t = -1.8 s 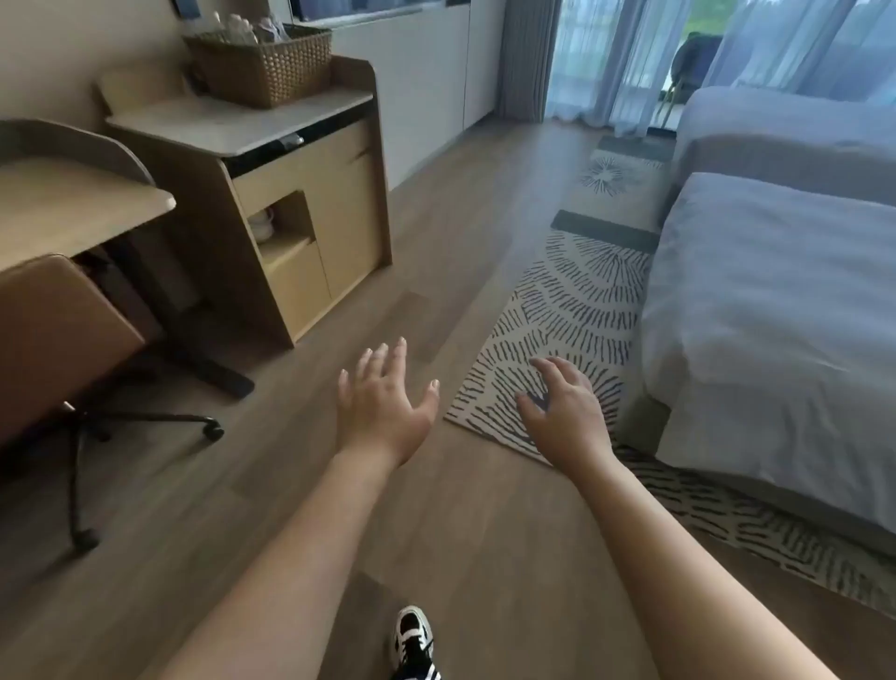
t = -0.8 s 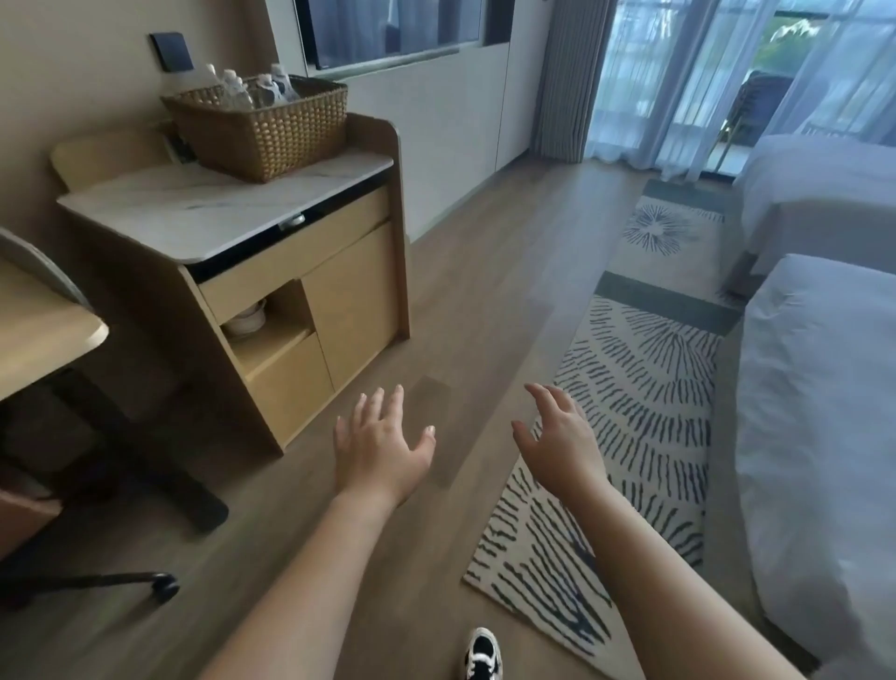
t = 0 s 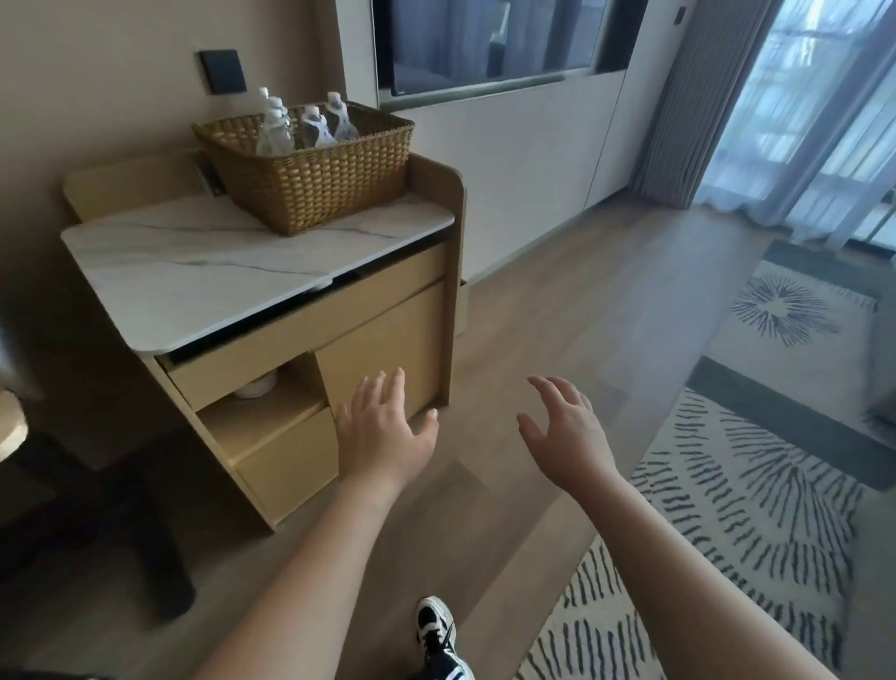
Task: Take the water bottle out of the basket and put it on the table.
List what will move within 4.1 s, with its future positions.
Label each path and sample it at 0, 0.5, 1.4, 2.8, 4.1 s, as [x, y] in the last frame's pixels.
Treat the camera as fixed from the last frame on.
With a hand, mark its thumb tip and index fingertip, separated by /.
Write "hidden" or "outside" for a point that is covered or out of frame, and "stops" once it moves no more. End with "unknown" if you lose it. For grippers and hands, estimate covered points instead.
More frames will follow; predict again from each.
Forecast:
clear water bottle with blue label: [276, 140] [276, 140] [276, 140] [278, 99] [77, 172]
clear water bottle with blue label: [316, 136] [316, 136] [316, 136] [321, 103] [138, 155]
white and blue paper neck tag: [321, 132] [321, 132] [321, 132] [327, 109] [144, 157]
white and blue paper neck tag: hidden hidden [290, 114] [261, 74] [43, 140]
left hand: [430, 405]/[397, 363] [371, 240]/[342, 219] [305, 119]/[268, 98] [290, 85]/[258, 67] [88, 144]/[45, 142]
right hand: [520, 413]/[531, 375] [446, 240]/[449, 218] [346, 112]/[343, 95] [308, 93]/[313, 79] [111, 141]/[120, 125]

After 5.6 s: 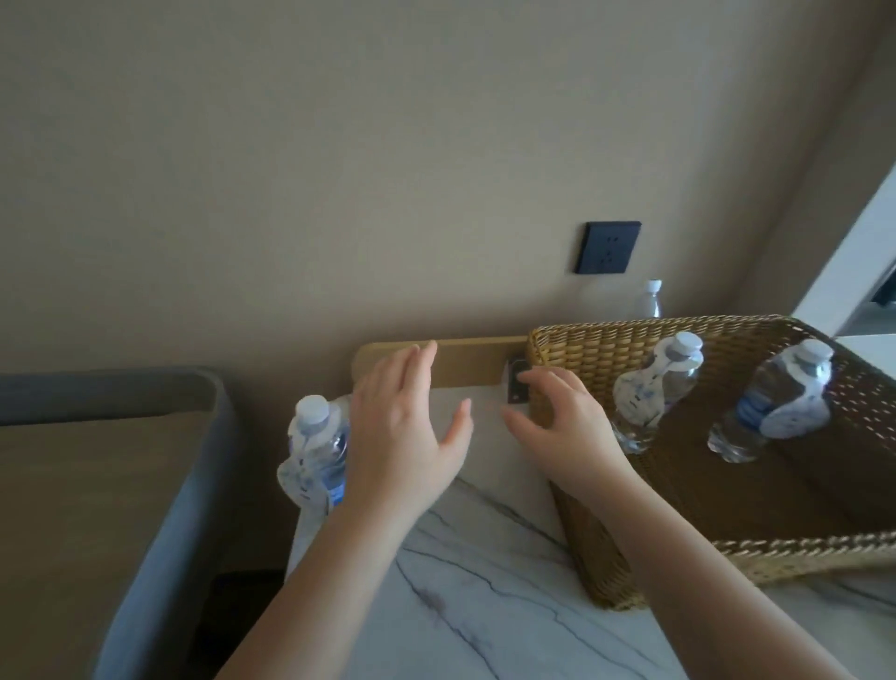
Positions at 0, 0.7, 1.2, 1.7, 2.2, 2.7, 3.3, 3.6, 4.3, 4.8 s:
clear water bottle with blue label: [655, 393] [655, 393] [652, 394] [652, 394] [686, 343] [559, 358] [351, 567] [384, 601] [399, 613] [397, 623]
clear water bottle with blue label: [770, 402] [770, 402] [774, 401] [767, 402] [788, 355] [702, 326] [478, 521] [490, 557] [507, 563] [507, 564]
white and blue paper neck tag: [798, 402] [798, 402] [799, 402] [789, 404] [829, 359] [772, 336] [510, 553] [508, 589] [531, 595] [536, 588]
white and blue paper neck tag: [643, 390] [643, 390] [638, 369] [642, 370] [667, 310] [535, 297] [322, 533] [357, 573] [378, 605] [382, 652]
left hand: [464, 396]/[431, 347] [724, 391]/[680, 336] [702, 392]/[637, 337] [698, 391]/[661, 352] [748, 325]/[691, 294] [643, 323]/[544, 290] [400, 564]/[331, 524] [426, 595]/[360, 559] [437, 601]/[342, 561] [521, 591]/[496, 527]
right hand: [502, 405]/[516, 368] [818, 394]/[831, 372] [772, 384]/[802, 345] [765, 393]/[791, 356] [791, 334]/[819, 300] [723, 296]/[734, 254] [464, 526]/[488, 453] [473, 570]/[494, 498] [499, 593]/[502, 507] [541, 586]/[530, 521]

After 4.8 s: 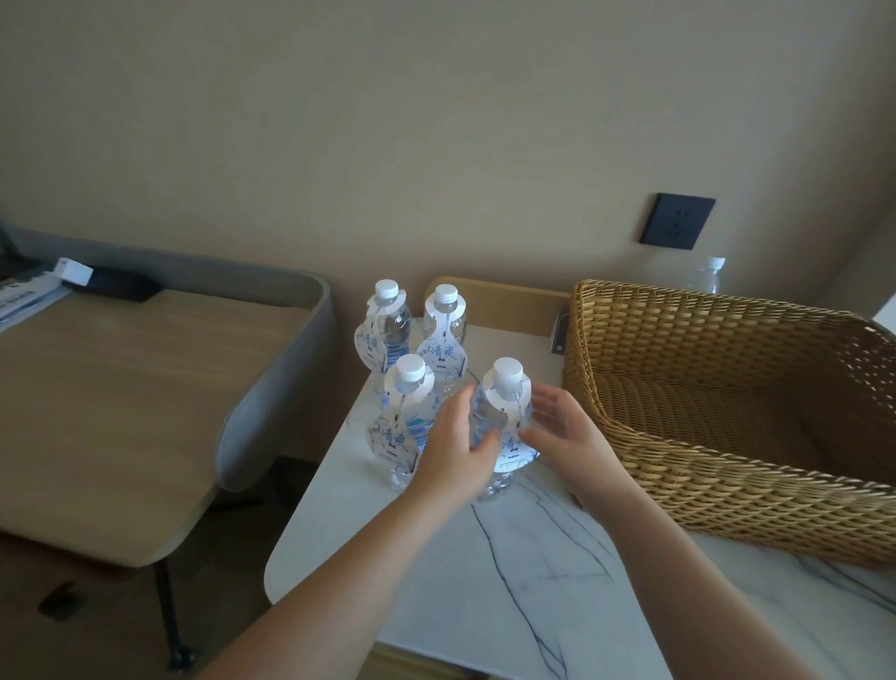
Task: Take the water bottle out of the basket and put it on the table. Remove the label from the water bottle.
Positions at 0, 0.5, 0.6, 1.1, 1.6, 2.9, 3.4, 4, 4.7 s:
clear water bottle with blue label: [500, 426] [512, 445] [517, 449] stops
white and blue paper neck tag: [512, 433] [526, 451] [530, 456] [570, 464] [568, 430] [699, 616] [718, 620] [736, 626] [736, 626]
white and blue paper neck tag: [393, 428] [393, 428] [393, 428] [393, 428] [393, 428] [393, 428] [393, 428] [393, 428] [408, 409]
left hand: [499, 425]/[493, 382] [519, 436]/[498, 402] [527, 443]/[501, 410] [526, 435]/[504, 394] [529, 440]/[505, 403] [528, 440]/[501, 409] [527, 441]/[500, 408] [430, 430]/[418, 394] [407, 414]/[401, 377]
right hand: [516, 432]/[522, 391] [542, 447]/[530, 403] [547, 456]/[535, 408] [586, 456]/[577, 453] [587, 424]/[582, 416] [686, 644]/[693, 617] [717, 645]/[722, 602] [514, 508]/[504, 474] [413, 435]/[430, 387]

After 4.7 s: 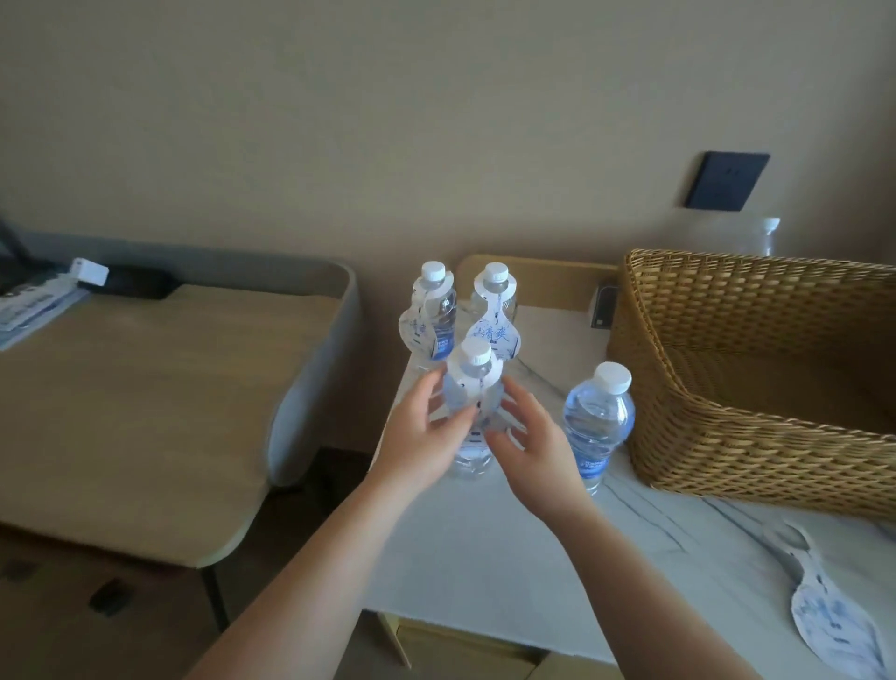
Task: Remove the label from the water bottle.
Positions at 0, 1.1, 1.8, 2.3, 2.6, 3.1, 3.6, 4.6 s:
white and blue paper neck tag: [476, 397] [490, 384] [735, 576] [730, 575] [738, 583] stops
left hand: [481, 403]/[471, 364] [459, 399]/[448, 366] [488, 400]/[458, 368] [488, 400]/[454, 371] [487, 402]/[453, 373] [468, 382]/[451, 357] [437, 297]/[420, 264] [465, 270]/[453, 237]
right hand: [486, 424]/[498, 372] [516, 393]/[514, 388] [767, 585]/[765, 568] [701, 615]/[704, 585] [674, 588]/[670, 558] [521, 397]/[508, 381] [486, 291]/[510, 269] [491, 307]/[515, 259]

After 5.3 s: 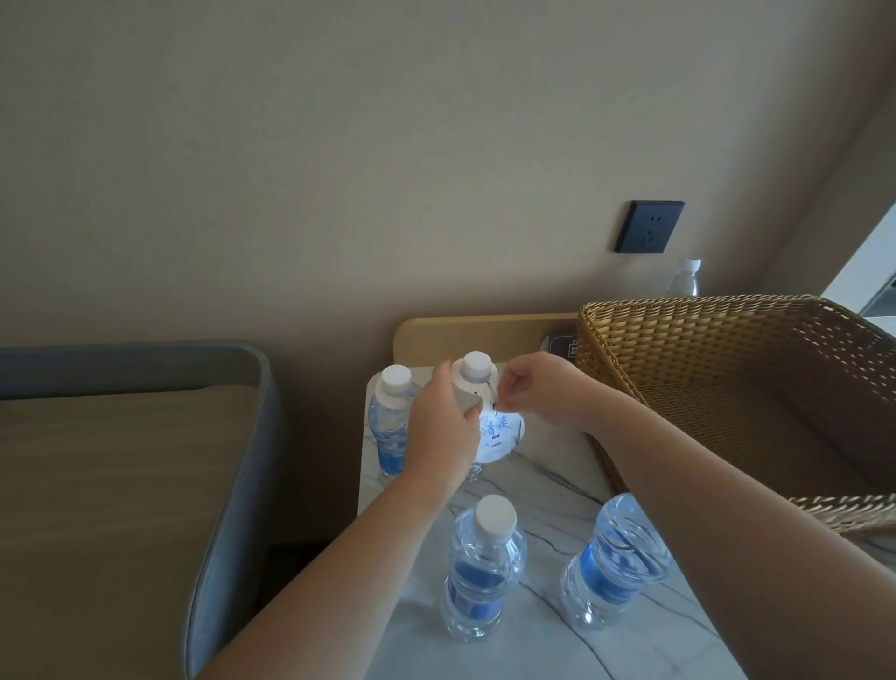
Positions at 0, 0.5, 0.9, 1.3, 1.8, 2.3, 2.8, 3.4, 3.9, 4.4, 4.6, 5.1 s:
white and blue paper neck tag: [494, 421] [508, 403] [521, 375] [658, 403] [860, 608] [807, 665] [816, 669] hidden hidden hidden hidden hidden
white and blue paper neck tag: [403, 439] [403, 439] [403, 439] [403, 439] [403, 439] [403, 439] [403, 439] [403, 439] [403, 439] [405, 450] [412, 455] [409, 384]
left hand: [476, 402]/[460, 360] [471, 402]/[465, 384] [476, 401]/[466, 369] [529, 384]/[518, 341] [729, 532]/[685, 462] [688, 557]/[669, 475] [691, 554]/[668, 466] [513, 508]/[476, 444] [374, 436]/[352, 394] [397, 426]/[387, 379] stops
right hand: [494, 409]/[503, 402] [497, 367]/[495, 369] [529, 344]/[525, 348] [671, 368]/[671, 371] [871, 585]/[855, 571] [827, 642]/[807, 617] [836, 667]/[798, 627] [719, 516]/[703, 492] [443, 425]/[441, 407] [429, 442]/[431, 434] [429, 438]/[427, 432] [426, 375]/[424, 369]

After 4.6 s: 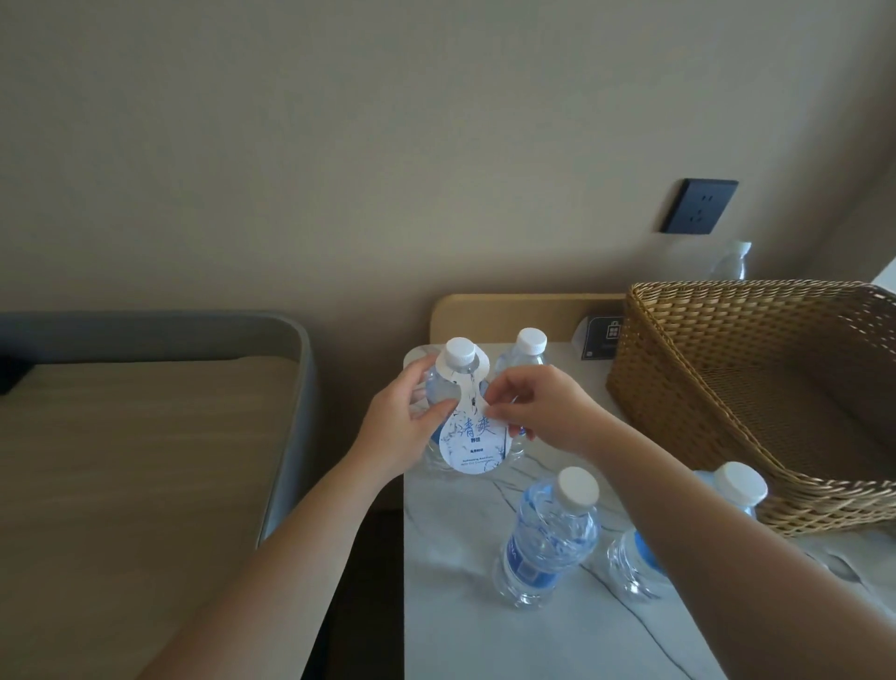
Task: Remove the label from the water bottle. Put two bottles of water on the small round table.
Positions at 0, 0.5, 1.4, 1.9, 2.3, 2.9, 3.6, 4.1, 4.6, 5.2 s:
clear water bottle with blue label: [547, 538] [547, 538] [547, 538] [547, 538] [547, 538] [547, 538] [557, 537] [565, 553] outside hidden
clear water bottle with blue label: [676, 533] [676, 533] [676, 533] [676, 533] [676, 533] [676, 533] [666, 517] [671, 523] [658, 613] outside
white and blue paper neck tag: [472, 428] [476, 356] [881, 477] outside [867, 628] [883, 636] [883, 636] [883, 636] [883, 636] hidden
left hand: [453, 398]/[442, 350] [454, 402]/[442, 352] [803, 509]/[799, 436] [760, 533]/[762, 474] [757, 530]/[766, 474] [777, 525]/[750, 449] [618, 529]/[556, 480] [614, 543]/[563, 498] outside unknown
right hand: [489, 411]/[487, 405] [495, 347]/[492, 341] outside outside outside/[890, 618] [841, 589]/[838, 582] [662, 524]/[705, 445] [664, 534]/[704, 474] outside/[705, 596] outside

